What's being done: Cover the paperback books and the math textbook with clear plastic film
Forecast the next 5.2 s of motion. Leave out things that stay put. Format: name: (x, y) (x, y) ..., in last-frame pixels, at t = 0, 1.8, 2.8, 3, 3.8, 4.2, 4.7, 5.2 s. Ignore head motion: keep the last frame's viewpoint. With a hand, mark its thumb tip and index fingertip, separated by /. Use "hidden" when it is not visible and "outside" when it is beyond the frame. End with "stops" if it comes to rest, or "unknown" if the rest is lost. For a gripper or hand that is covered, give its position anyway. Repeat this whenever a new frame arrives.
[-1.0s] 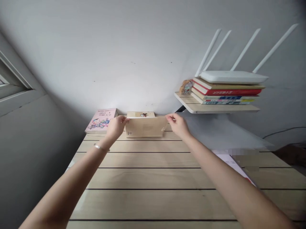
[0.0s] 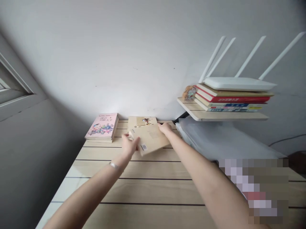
beige illustrated paperback book: (149, 139) (156, 170) (153, 145) (153, 143) (144, 149) (144, 147) (145, 141) (142, 155)
left hand: (137, 139)/(130, 136) (139, 180)/(138, 170) unknown
right hand: (156, 124)/(158, 127) (141, 137)/(146, 139) (145, 169)/(149, 153) (150, 163)/(151, 153) (160, 145)/(155, 134) (158, 146)/(154, 140) (154, 132)/(152, 140) unknown

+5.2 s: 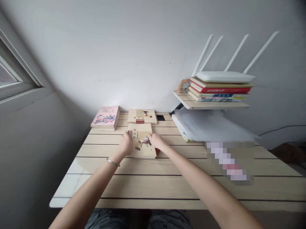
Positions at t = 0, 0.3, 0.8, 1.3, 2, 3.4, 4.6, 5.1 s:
beige illustrated paperback book: (141, 140) (140, 140) (140, 139) (140, 140) (140, 139) (139, 137) (143, 129) (142, 132)
left hand: (134, 136)/(132, 133) (147, 159)/(154, 150) (159, 176)/(158, 155) (145, 163)/(148, 151) (124, 165)/(133, 154) (126, 153)/(125, 144) (137, 143)/(135, 135) (130, 129)/(128, 132)

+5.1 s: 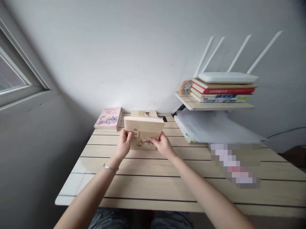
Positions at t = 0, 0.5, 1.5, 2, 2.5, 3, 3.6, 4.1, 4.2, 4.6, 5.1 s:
beige illustrated paperback book: (143, 132) (139, 153) (141, 140) (142, 139) (141, 138) (141, 139) (141, 140) (145, 146) (145, 146) (146, 146) (147, 143)
right hand: (150, 137)/(152, 132) (144, 152)/(146, 156) (158, 153)/(155, 144) (158, 152)/(156, 146) (148, 152)/(149, 148) (162, 149)/(162, 150) (159, 139)/(157, 136) (156, 129)/(153, 128) (161, 139)/(158, 138) (159, 155)/(155, 148) (160, 150)/(159, 146)

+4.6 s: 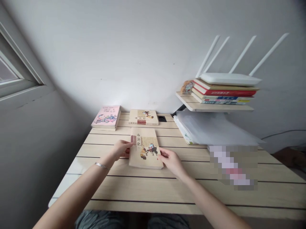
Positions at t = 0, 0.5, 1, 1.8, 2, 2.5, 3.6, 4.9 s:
beige illustrated paperback book: (145, 147) (146, 144) (145, 148) (109, 119) (103, 113) (105, 114) stops
left hand: (136, 144)/(133, 146) (141, 147)/(137, 141) (139, 148)/(134, 145) (101, 137)/(104, 120) (96, 126)/(99, 114) (97, 125)/(100, 115) (97, 127)/(95, 120) (95, 131)/(97, 124)
right hand: (158, 156)/(154, 148) (159, 151)/(159, 147) (157, 149)/(157, 155) (122, 121)/(123, 127) (114, 113)/(115, 119) (114, 115)/(114, 120) (113, 127)/(111, 122) (114, 133)/(116, 123)

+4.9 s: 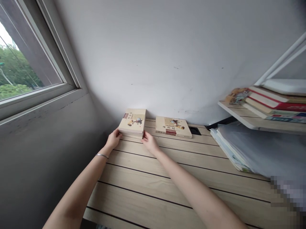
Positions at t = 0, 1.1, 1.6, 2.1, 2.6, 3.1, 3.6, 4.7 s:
clear plastic film cover: hidden hidden hidden outside outside outside outside (192, 177)
left hand: (122, 135)/(123, 128) (121, 136)/(114, 126) (174, 162)/(171, 151) (171, 159)/(169, 150) (171, 158)/(169, 150) (171, 159)/(170, 151) (171, 156)/(171, 151) (164, 158)/(164, 150)
right hand: (141, 139)/(142, 129) (147, 142)/(146, 133) (194, 142)/(190, 138) (240, 160)/(229, 149) outside/(294, 176) outside outside (234, 192)/(236, 187)

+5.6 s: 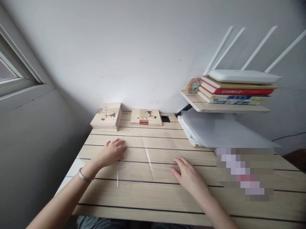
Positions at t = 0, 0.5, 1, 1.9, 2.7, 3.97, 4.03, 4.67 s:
clear plastic film cover: (145, 160) (141, 164) (153, 176) (136, 170) (137, 163) stops
left hand: (121, 155)/(127, 149) (117, 155)/(121, 147) (126, 186)/(125, 183) (152, 186)/(141, 169) (157, 169)/(147, 152) (160, 174)/(153, 153) unknown
right hand: (173, 166)/(172, 163) (173, 166)/(171, 161) (179, 152)/(179, 148) (170, 153)/(166, 154) (172, 165)/(169, 164) (178, 169)/(175, 173) (180, 170)/(176, 174) (154, 118)/(158, 120)

